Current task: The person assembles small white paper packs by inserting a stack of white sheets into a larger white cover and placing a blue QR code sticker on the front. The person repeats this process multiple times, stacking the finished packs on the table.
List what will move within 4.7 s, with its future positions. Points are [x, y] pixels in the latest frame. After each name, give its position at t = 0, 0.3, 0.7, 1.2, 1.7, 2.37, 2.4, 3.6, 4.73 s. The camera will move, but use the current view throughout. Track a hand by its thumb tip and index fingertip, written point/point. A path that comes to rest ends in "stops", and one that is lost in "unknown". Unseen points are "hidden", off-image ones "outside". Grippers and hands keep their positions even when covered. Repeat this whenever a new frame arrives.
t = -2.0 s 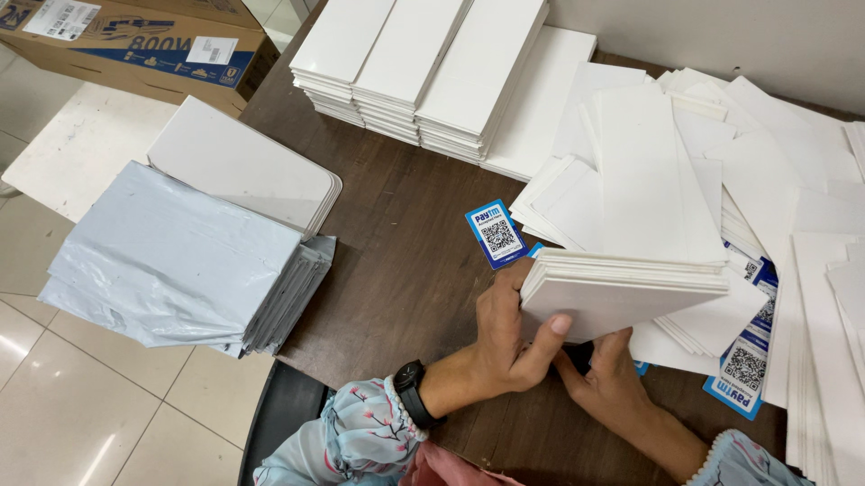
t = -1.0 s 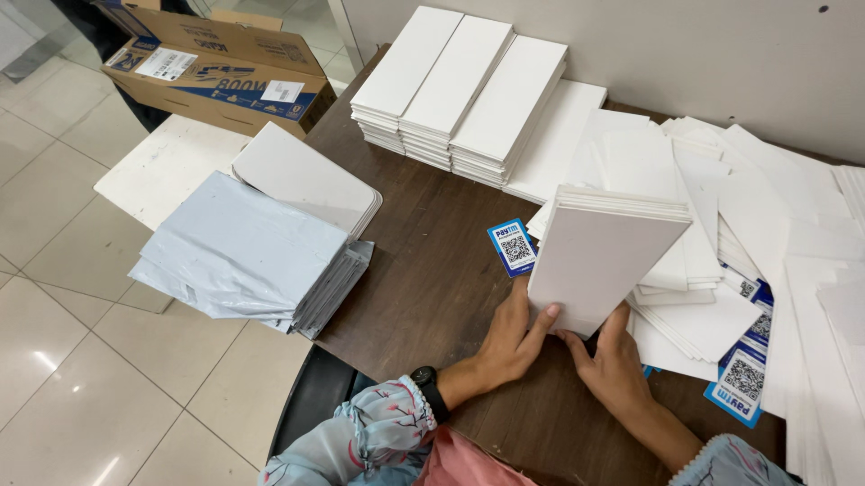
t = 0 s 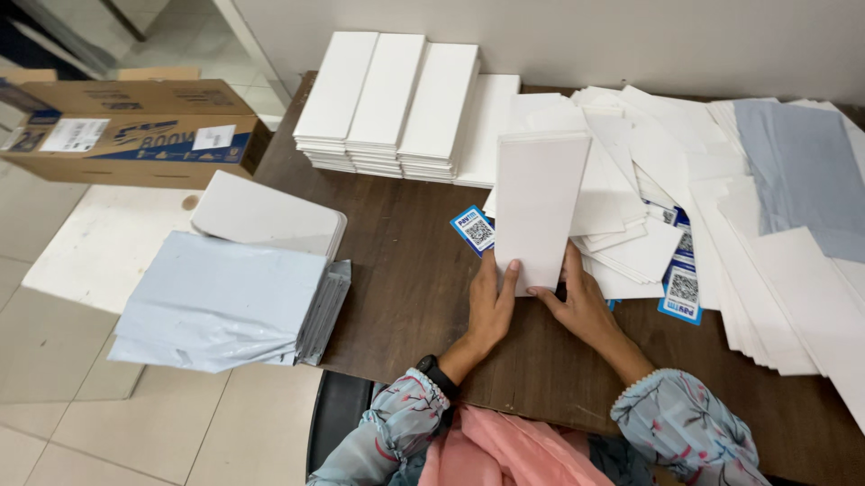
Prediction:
stack of white paper sheets: [538, 213] [541, 211] [541, 215] [512, 193] [439, 120] [433, 90] [433, 91] [441, 95] [441, 95]
stack of white paper sheets: [599, 182] [599, 182] [599, 182] [599, 182] [599, 182] [599, 182] [599, 182] [580, 207] [528, 265]
left hand: [512, 262]/[504, 243] [508, 261]/[500, 241] [505, 259]/[501, 243] [480, 232]/[479, 221] [386, 191]/[408, 196] [393, 190]/[415, 197] [394, 190]/[416, 198] [487, 226]/[502, 229] [500, 247]/[503, 242]
right hand: [531, 290]/[561, 232] [527, 290]/[559, 232] [520, 294]/[551, 232] [495, 272]/[525, 213] [427, 162]/[443, 137] [420, 151]/[416, 120] [420, 152]/[417, 121] [533, 237]/[569, 194] [539, 237]/[550, 214]

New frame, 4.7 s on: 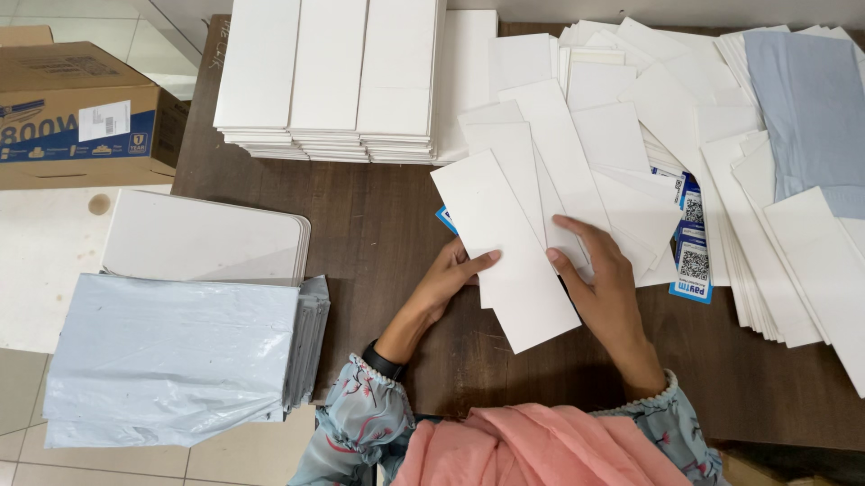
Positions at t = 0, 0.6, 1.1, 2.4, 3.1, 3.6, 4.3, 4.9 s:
stack of white paper sheets: [514, 243] [504, 224] [546, 199] [490, 232] [523, 211] [477, 148] [333, 46] [324, 63]
left hand: [497, 255]/[496, 241] [504, 267]/[496, 230] [493, 271]/[477, 231] [451, 311]/[451, 293] [485, 316]/[483, 295] [432, 242]/[437, 243] [314, 127]/[312, 132] [398, 182]/[401, 185]
right hand: [550, 252]/[560, 220] [526, 273]/[546, 230] [502, 283]/[530, 236] [500, 304]/[501, 269] [517, 296]/[515, 259] [524, 299]/[513, 270] [520, 300]/[509, 276] [545, 277]/[553, 249]

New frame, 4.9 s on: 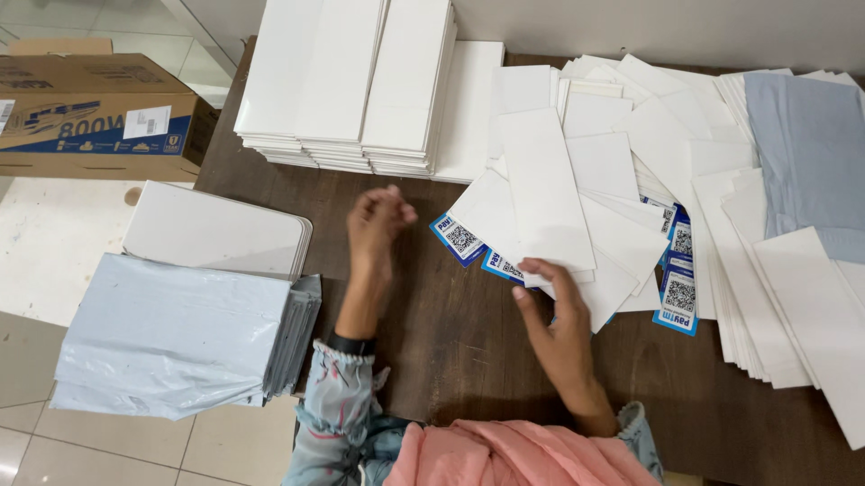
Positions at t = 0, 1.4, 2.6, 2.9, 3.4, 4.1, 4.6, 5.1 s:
stack of white paper sheets: [545, 196] [484, 249] [471, 280] [462, 294] [485, 287] [437, 252] [431, 245] [513, 228]
left hand: [391, 192]/[395, 195] [457, 258]/[469, 256] [444, 302]/[443, 273] [443, 317]/[442, 290] [459, 312]/[456, 285] [428, 291]/[435, 288] [422, 287]/[427, 277] [488, 260]/[492, 242]
right hand: [516, 290]/[527, 264] [517, 293]/[548, 247] [485, 318]/[488, 285] [480, 329]/[489, 290] [493, 319]/[504, 286] [500, 259]/[497, 253] [493, 186]/[488, 170] [589, 201]/[583, 184]

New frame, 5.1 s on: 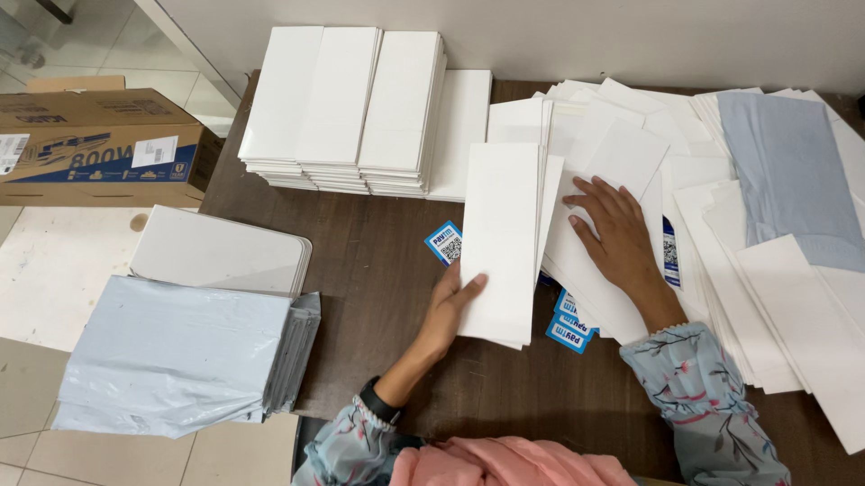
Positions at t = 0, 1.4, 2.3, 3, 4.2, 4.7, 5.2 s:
stack of white paper sheets: [500, 243] [461, 127] [453, 126] stops
stack of white paper sheets: [518, 124] [518, 124] [509, 160] [454, 244] [474, 269] [440, 233] [438, 229]
left hand: [479, 276]/[483, 259] [447, 201]/[484, 177] [499, 230]/[517, 199] [450, 324]/[448, 297] [452, 329]/[455, 315] [449, 323]/[444, 291] [447, 321]/[429, 280]
right hand: [573, 217]/[568, 201] [570, 217]/[565, 198] [595, 233]/[589, 218] [512, 300]/[521, 267] [497, 324]/[505, 287] [497, 318]/[493, 294] [493, 305]/[490, 274]

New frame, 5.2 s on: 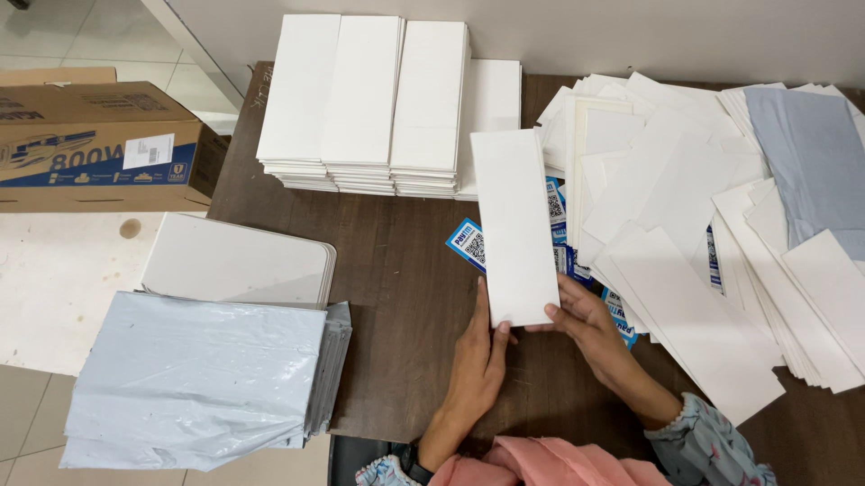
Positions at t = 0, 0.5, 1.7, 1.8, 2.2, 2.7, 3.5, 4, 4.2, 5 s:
stack of white paper sheets: [516, 227] [497, 136] stops
stack of white paper sheets: [692, 321] [692, 321] [681, 288] [680, 287] [651, 288] [692, 280] [593, 334] [566, 342] [563, 341] [615, 274]
left hand: [503, 322]/[478, 278] [504, 323]/[490, 285] [497, 316]/[500, 293] [500, 315]/[502, 293] [501, 318]/[503, 296] [546, 360]/[519, 295] [545, 383]/[523, 298] [546, 367]/[520, 299] [548, 379]/[515, 299] [521, 350]/[515, 306]
right hand: [547, 303]/[538, 270] [513, 195]/[526, 155] [669, 353]/[731, 288] [671, 349]/[732, 282] [657, 351]/[695, 277] [599, 348]/[619, 258] [529, 381]/[547, 287] [519, 409]/[516, 303] [542, 413]/[521, 290] [540, 335]/[560, 265]

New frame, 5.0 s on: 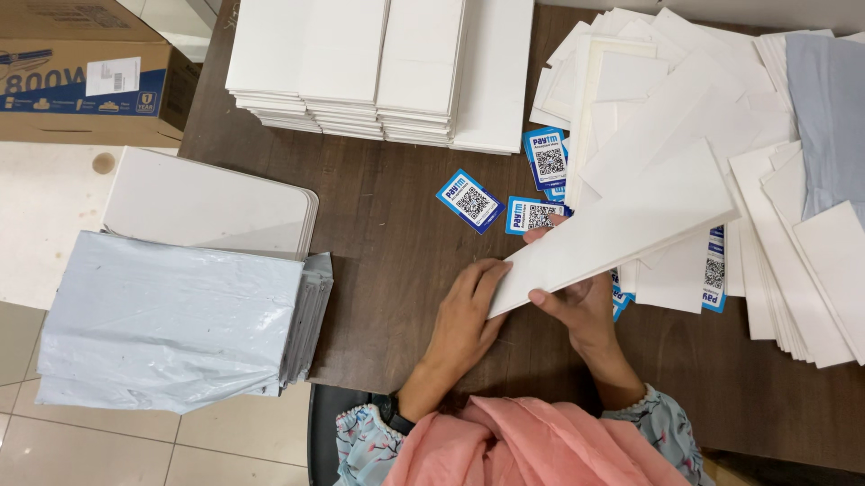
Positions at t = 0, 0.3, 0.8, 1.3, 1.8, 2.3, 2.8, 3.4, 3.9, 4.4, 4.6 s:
stack of white paper sheets: [615, 232] [541, 196] [485, 206] [485, 206] [488, 106] [489, 63] [508, 67] stops
small bunch of white paper sheets: hidden hidden hidden hidden hidden [662, 132] [651, 148] [581, 173] [506, 260] stops
small bunch of white paper sheets: hidden hidden hidden hidden hidden hidden hidden [689, 205] [689, 205] [649, 189] [615, 197]
left hand: [509, 308]/[505, 263] [502, 298]/[504, 286] [472, 281]/[489, 296] [473, 274]/[487, 291] [473, 271]/[487, 258] [480, 275]/[488, 259] [479, 273]/[489, 261] [470, 265]/[478, 248] [484, 278]/[479, 260] stops
right hand: [529, 294]/[557, 221] [533, 277]/[546, 223] [512, 303]/[520, 238] [517, 297]/[506, 268] [512, 185]/[527, 141] [506, 146]/[526, 99] [599, 182]/[656, 132] [545, 250]/[547, 205] [529, 297]/[545, 231] [610, 254]/[658, 215] [581, 266]/[624, 216]

